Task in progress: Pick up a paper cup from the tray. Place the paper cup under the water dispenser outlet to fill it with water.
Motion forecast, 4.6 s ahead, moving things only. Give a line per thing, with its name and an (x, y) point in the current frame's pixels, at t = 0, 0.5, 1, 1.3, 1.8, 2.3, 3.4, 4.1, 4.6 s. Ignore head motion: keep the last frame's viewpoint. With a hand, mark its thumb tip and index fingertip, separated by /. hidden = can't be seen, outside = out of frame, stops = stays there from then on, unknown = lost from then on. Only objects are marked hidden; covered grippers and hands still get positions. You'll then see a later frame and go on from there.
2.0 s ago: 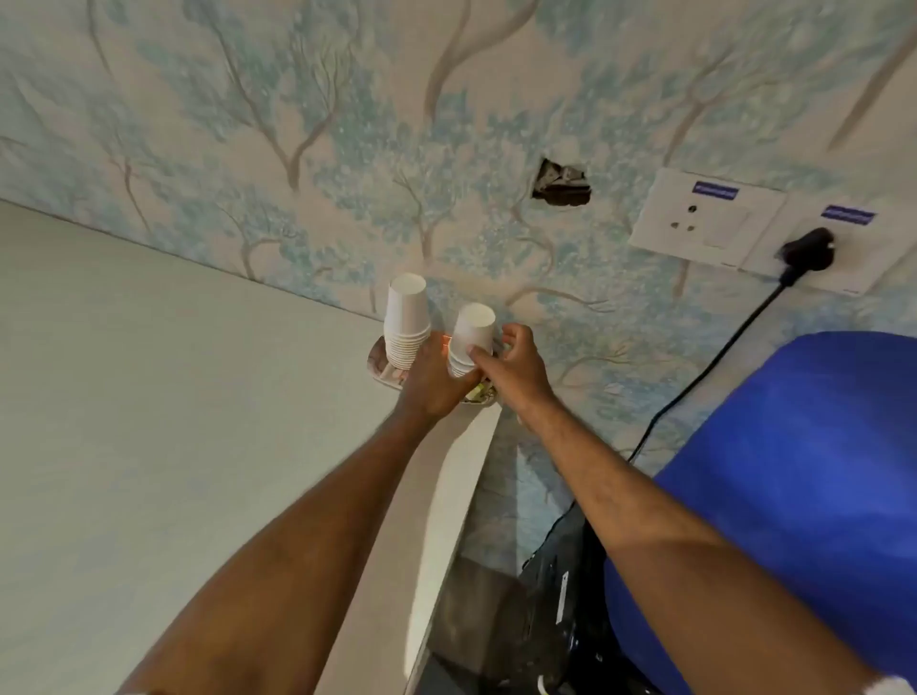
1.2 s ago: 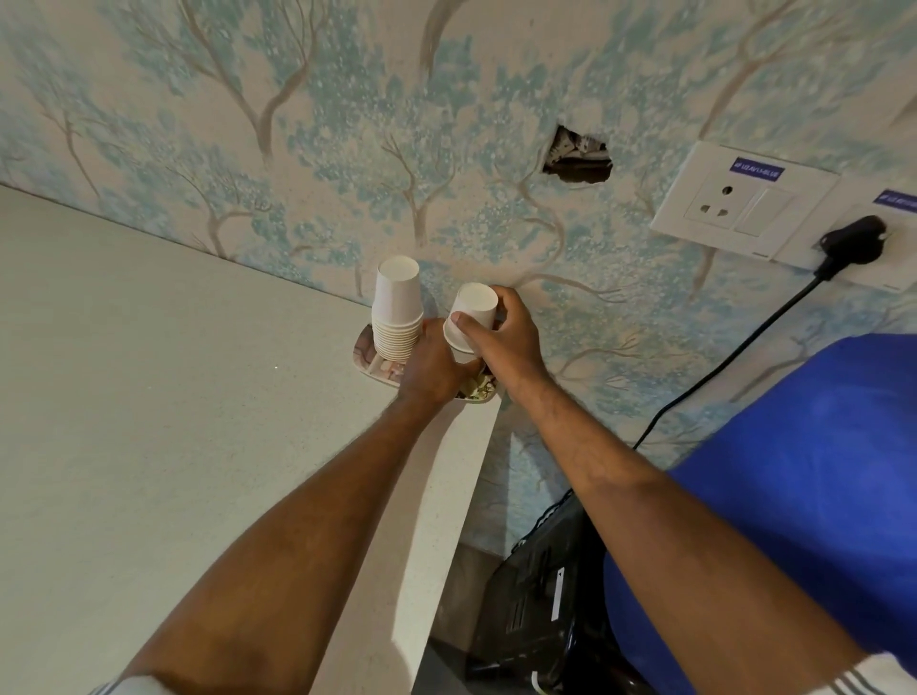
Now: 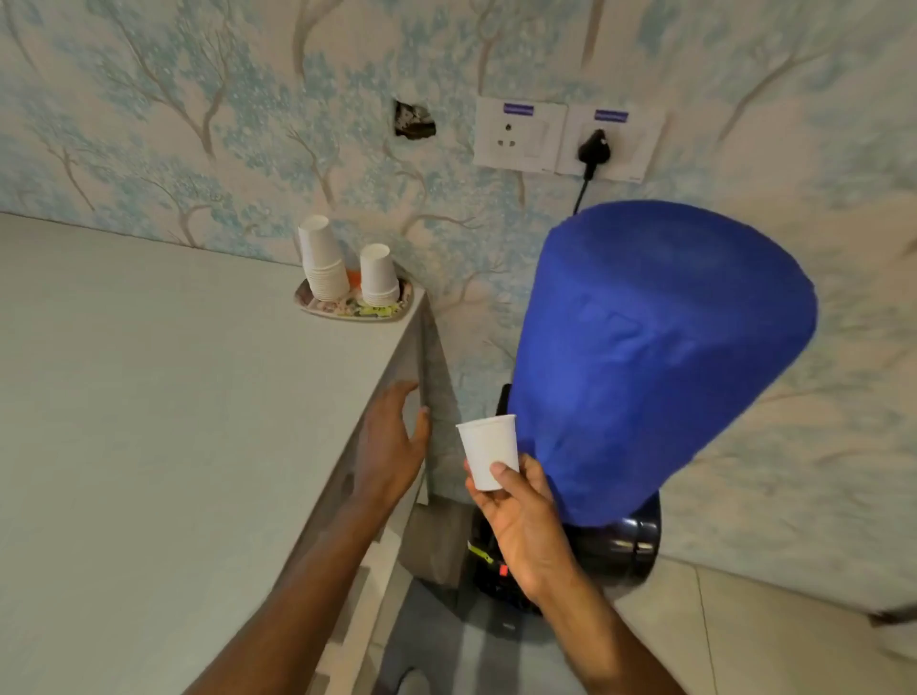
white paper cup: (490, 450) (589, 618) (552, 664) (540, 635) (541, 605) (537, 599) stops
left hand: (424, 413)/(414, 385) (513, 556)/(508, 524) (509, 529)/(494, 492) (508, 533)/(480, 494) (512, 533)/(471, 496) stops
right hand: (490, 471)/(494, 451) (572, 653)/(578, 596) (529, 680)/(560, 647) (518, 644)/(549, 624) (524, 617)/(552, 598) (520, 608)/(546, 584) (551, 592)/(567, 596) (546, 582)/(563, 594) (544, 583)/(560, 593)

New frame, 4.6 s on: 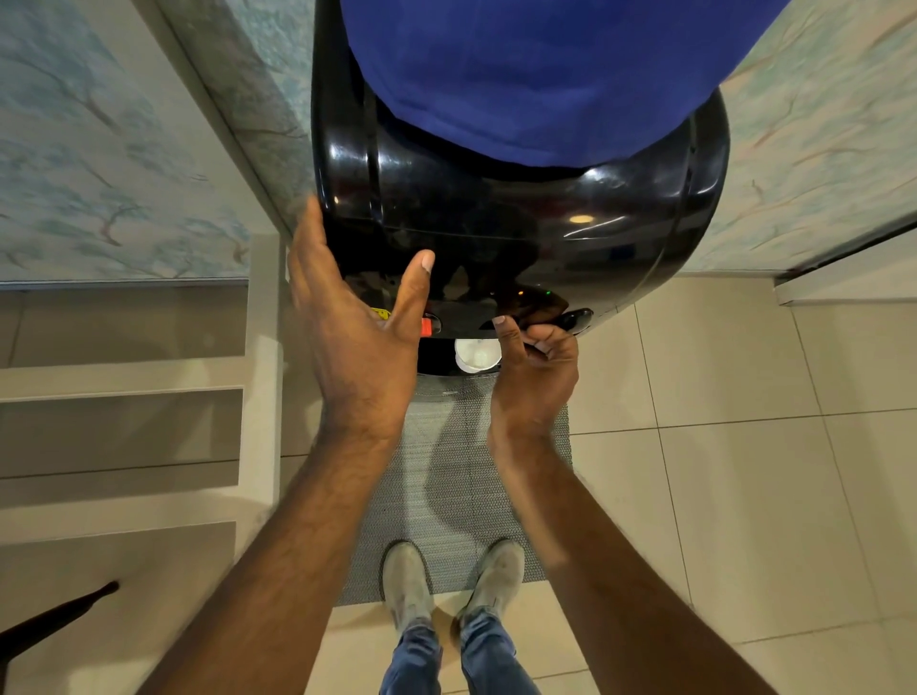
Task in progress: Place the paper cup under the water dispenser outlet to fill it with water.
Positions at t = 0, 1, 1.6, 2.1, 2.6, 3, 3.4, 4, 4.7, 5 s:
right hand: (496, 326)/(526, 331) (498, 322)/(525, 333) (499, 322)/(526, 333) (498, 324)/(526, 332) (498, 322)/(525, 333) (498, 324)/(525, 333) (499, 323)/(526, 333) (499, 324)/(525, 333) (503, 344)/(518, 353) (464, 383)/(511, 363)

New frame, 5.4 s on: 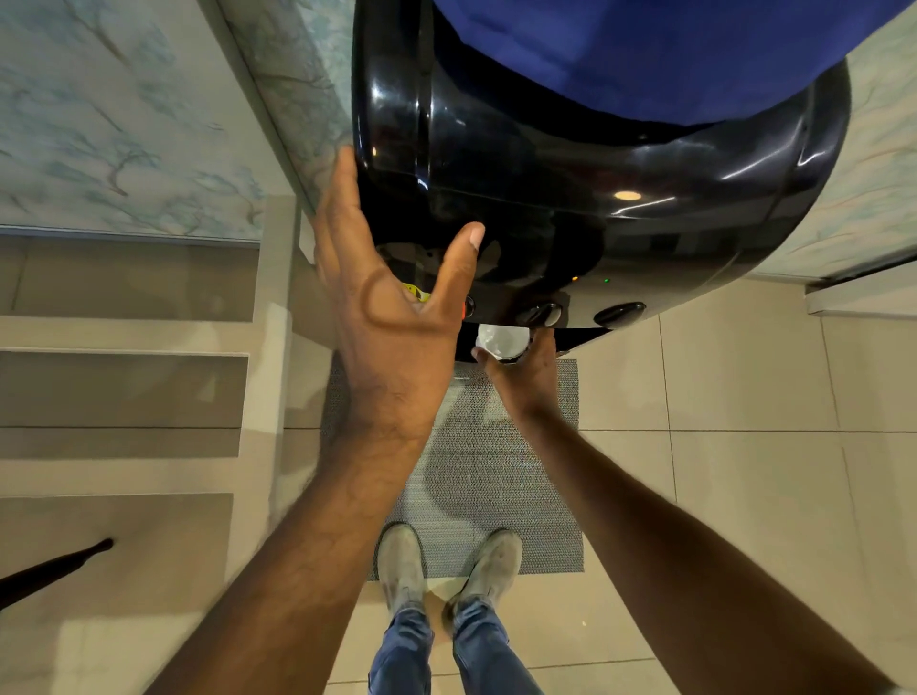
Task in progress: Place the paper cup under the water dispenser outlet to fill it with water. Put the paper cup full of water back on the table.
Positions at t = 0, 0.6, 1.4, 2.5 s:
white paper cup: (503, 341) (511, 349) (820, 274) hidden
right hand: (474, 354)/(518, 325) (484, 362)/(519, 330) (526, 363)/(694, 225) unknown

